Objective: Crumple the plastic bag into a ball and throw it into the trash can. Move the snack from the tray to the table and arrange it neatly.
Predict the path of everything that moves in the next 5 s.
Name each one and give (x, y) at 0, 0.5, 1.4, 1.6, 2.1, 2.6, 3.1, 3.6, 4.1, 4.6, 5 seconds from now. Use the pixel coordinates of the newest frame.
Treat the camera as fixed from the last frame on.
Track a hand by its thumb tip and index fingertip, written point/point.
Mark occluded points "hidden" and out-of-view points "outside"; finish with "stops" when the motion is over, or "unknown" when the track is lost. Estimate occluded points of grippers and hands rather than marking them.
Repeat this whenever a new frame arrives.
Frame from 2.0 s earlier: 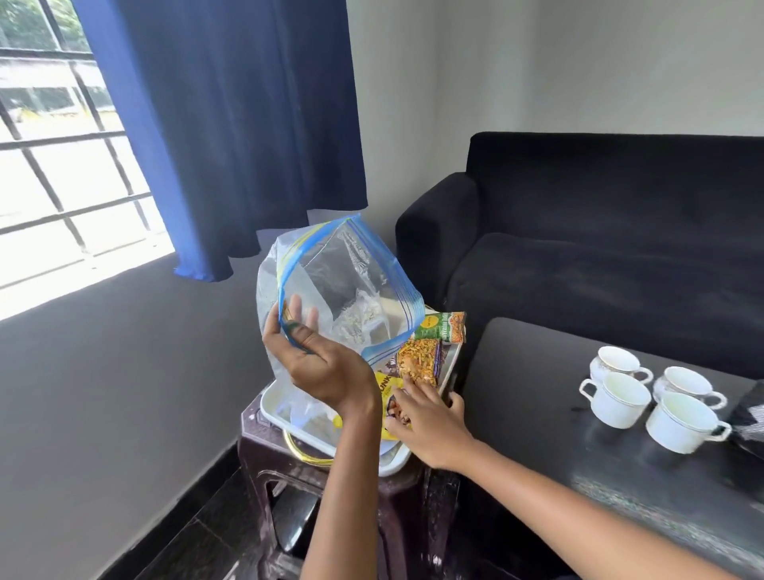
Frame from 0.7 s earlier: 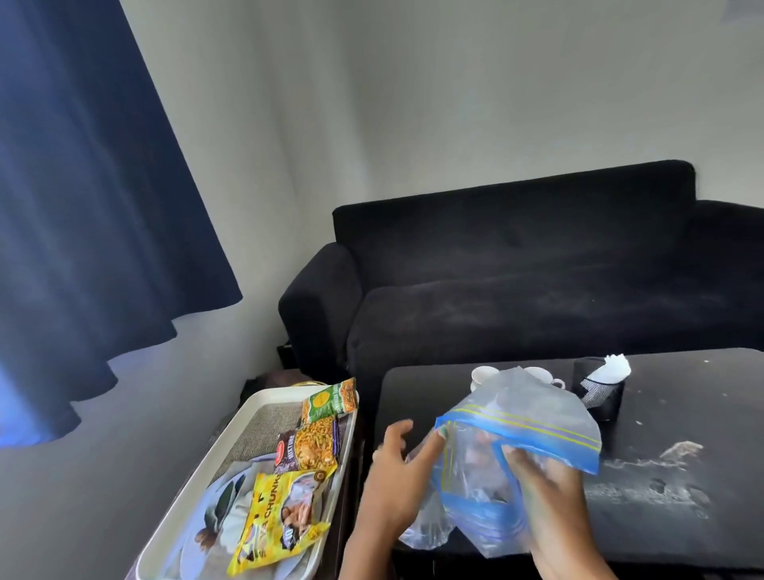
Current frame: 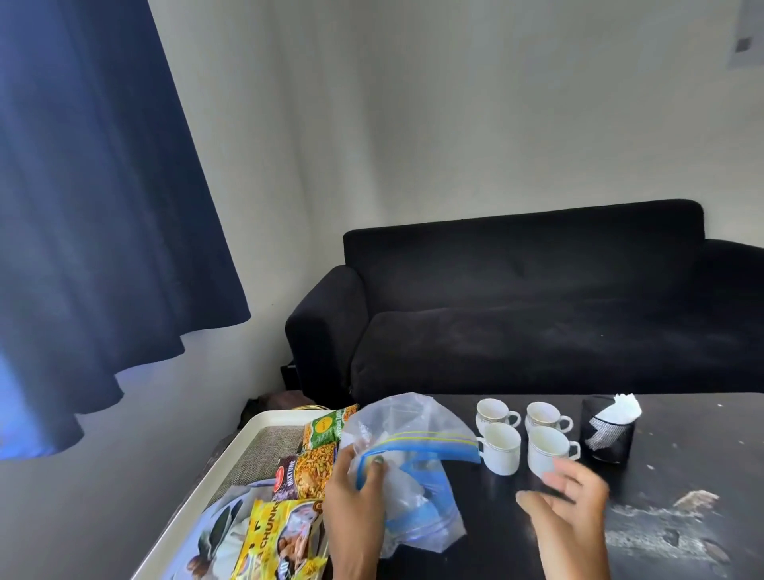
clear zip bag with blue seal: (408, 469) (425, 491) (496, 480) (539, 481) outside outside outside outside hidden hidden hidden
left hand: (378, 455)/(374, 440) (438, 470)/(436, 478) (509, 518)/(485, 478) (551, 510)/(524, 490) outside outside outside outside outside outside/(745, 530) (510, 545)/(469, 478)
right hand: (514, 495)/(545, 452) (412, 523)/(433, 430) (499, 495)/(496, 455) (564, 524)/(546, 425) outside outside outside outside outside outside/(712, 520) outside/(509, 517)

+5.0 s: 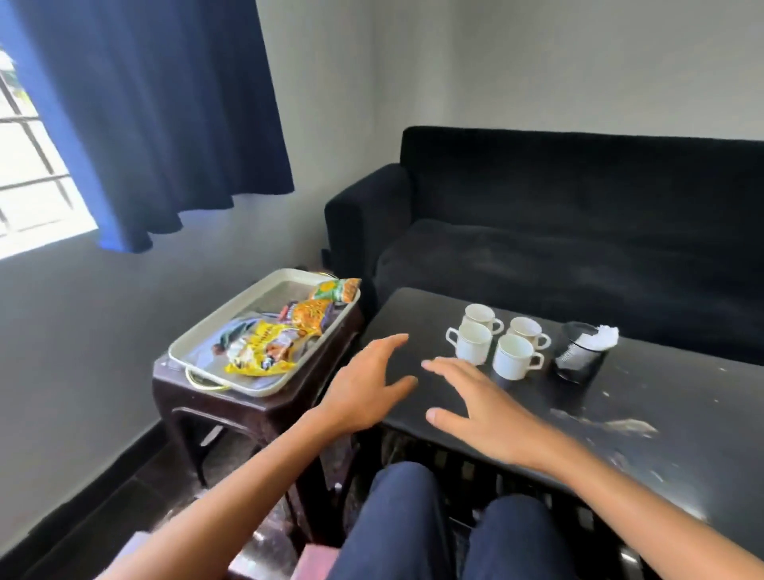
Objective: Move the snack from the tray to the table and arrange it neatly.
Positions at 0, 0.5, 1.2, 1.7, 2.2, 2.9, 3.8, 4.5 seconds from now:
yellow Zoff soya chunks packet: (265, 348) (265, 348) (268, 343) (297, 323) (350, 330) (368, 350) (392, 405) (447, 401)
left hand: (414, 376)/(404, 330) (269, 351)/(263, 341) (254, 347)/(249, 342) (293, 317)/(303, 331) (344, 327)/(345, 329) (363, 336)/(365, 344) (377, 347)/(386, 354) (431, 394)/(432, 391)
right hand: (423, 409)/(417, 356) (295, 359)/(300, 349) (280, 355)/(286, 373) (306, 341)/(304, 346) (352, 391)/(362, 384) (405, 368)/(407, 368) (399, 379)/(401, 371) (454, 391)/(450, 394)

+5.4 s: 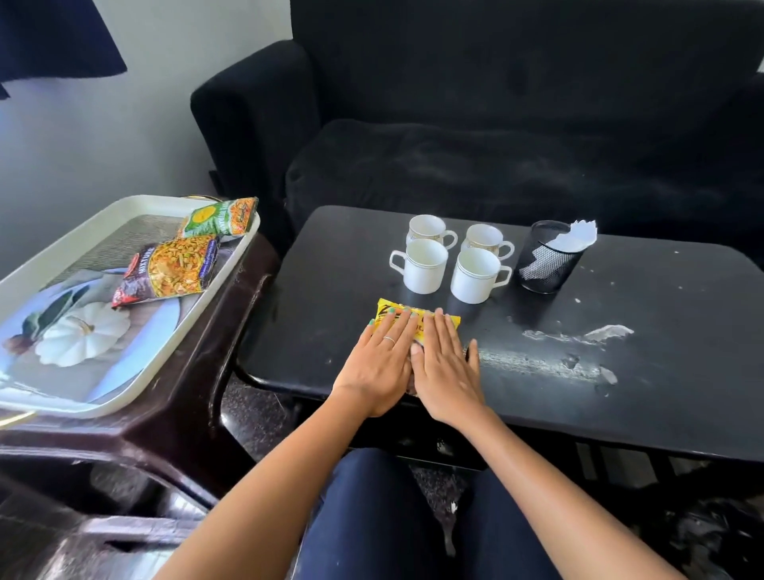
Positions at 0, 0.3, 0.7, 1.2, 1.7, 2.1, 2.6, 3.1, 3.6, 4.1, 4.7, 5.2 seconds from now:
yellow Zoff soya chunks packet: (415, 335) (412, 326) (403, 334) (393, 339) stops
maroon Mixture snack packet: (168, 269) (168, 269) (168, 269) (172, 260) (180, 261) (261, 220) (450, 290) (473, 302) (504, 322) (514, 352) (496, 359) (478, 348)
left hand: (411, 350)/(413, 309) (407, 335)/(408, 296) (402, 335)/(400, 298) (180, 264)/(174, 251) (144, 270)/(137, 304) (194, 204)/(216, 225) (437, 234)/(441, 230) (446, 222)/(465, 239) (510, 322)/(489, 322) (504, 343)/(477, 340) (432, 350)/(432, 309) (415, 342)/(410, 304)
right hand: (418, 343)/(430, 311) (414, 330)/(426, 300) (411, 334)/(420, 301) (228, 284)/(235, 264) (189, 265)/(207, 245) (236, 252)/(253, 220) (463, 248)/(463, 242) (516, 279)/(505, 264) (522, 328)/(524, 323) (522, 357)/(527, 348) (483, 352)/(497, 320) (454, 340)/(470, 307)

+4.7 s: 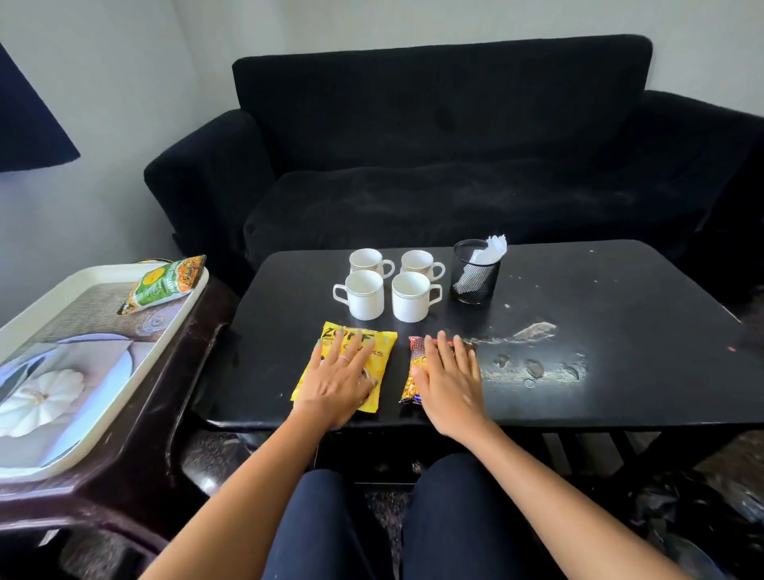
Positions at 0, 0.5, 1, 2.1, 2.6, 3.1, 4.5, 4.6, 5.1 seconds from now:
maroon Mixture snack packet: (432, 368) (413, 361) (405, 360) stops
green and orange snack packet: (164, 283) (164, 283) (164, 283) (183, 261) (314, 273) (366, 322) (402, 344) (440, 332) (487, 368)
left hand: (372, 369)/(370, 331) (358, 364)/(350, 330) (359, 361)/(357, 329) (187, 269)/(171, 255) (318, 307)/(328, 261) (343, 323)/(327, 296) (404, 344)/(413, 350) (421, 339)/(429, 336) (417, 359)/(411, 337)
right hand: (417, 363)/(429, 333) (391, 357)/(404, 324) (372, 374)/(385, 338) (358, 373)/(354, 355) (365, 307)/(343, 321) (379, 336)/(370, 324) (410, 335)/(418, 315) (445, 324)/(455, 310) (506, 352)/(518, 336)

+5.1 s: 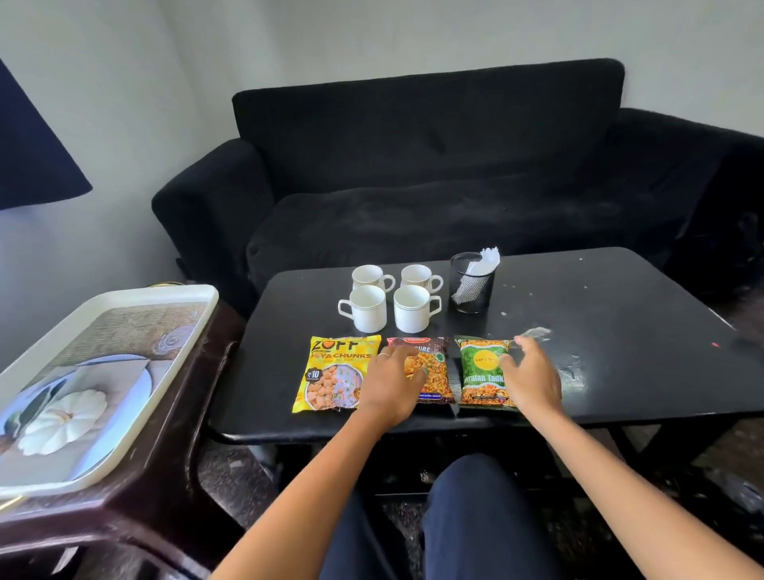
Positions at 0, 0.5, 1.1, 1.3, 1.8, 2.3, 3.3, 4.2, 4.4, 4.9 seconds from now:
green and orange snack packet: (488, 372) (479, 364) (476, 360) (476, 360) (476, 360) (476, 360) (458, 362) stops
left hand: (422, 366)/(415, 346) (442, 370)/(430, 336) (426, 357)/(416, 326) (388, 350)/(375, 323) (354, 368)/(334, 337) (344, 365)/(323, 334) (409, 366)/(394, 328) (413, 367)/(401, 334) (410, 370)/(396, 339) (410, 367)/(397, 340)
right hand: (505, 356)/(515, 341) (461, 360)/(471, 334) (444, 348)/(455, 325) (406, 348)/(415, 320) (374, 365)/(386, 331) (362, 363)/(376, 327) (447, 344)/(463, 323) (433, 362)/(443, 333) (436, 364)/(448, 336) (428, 360)/(447, 331)

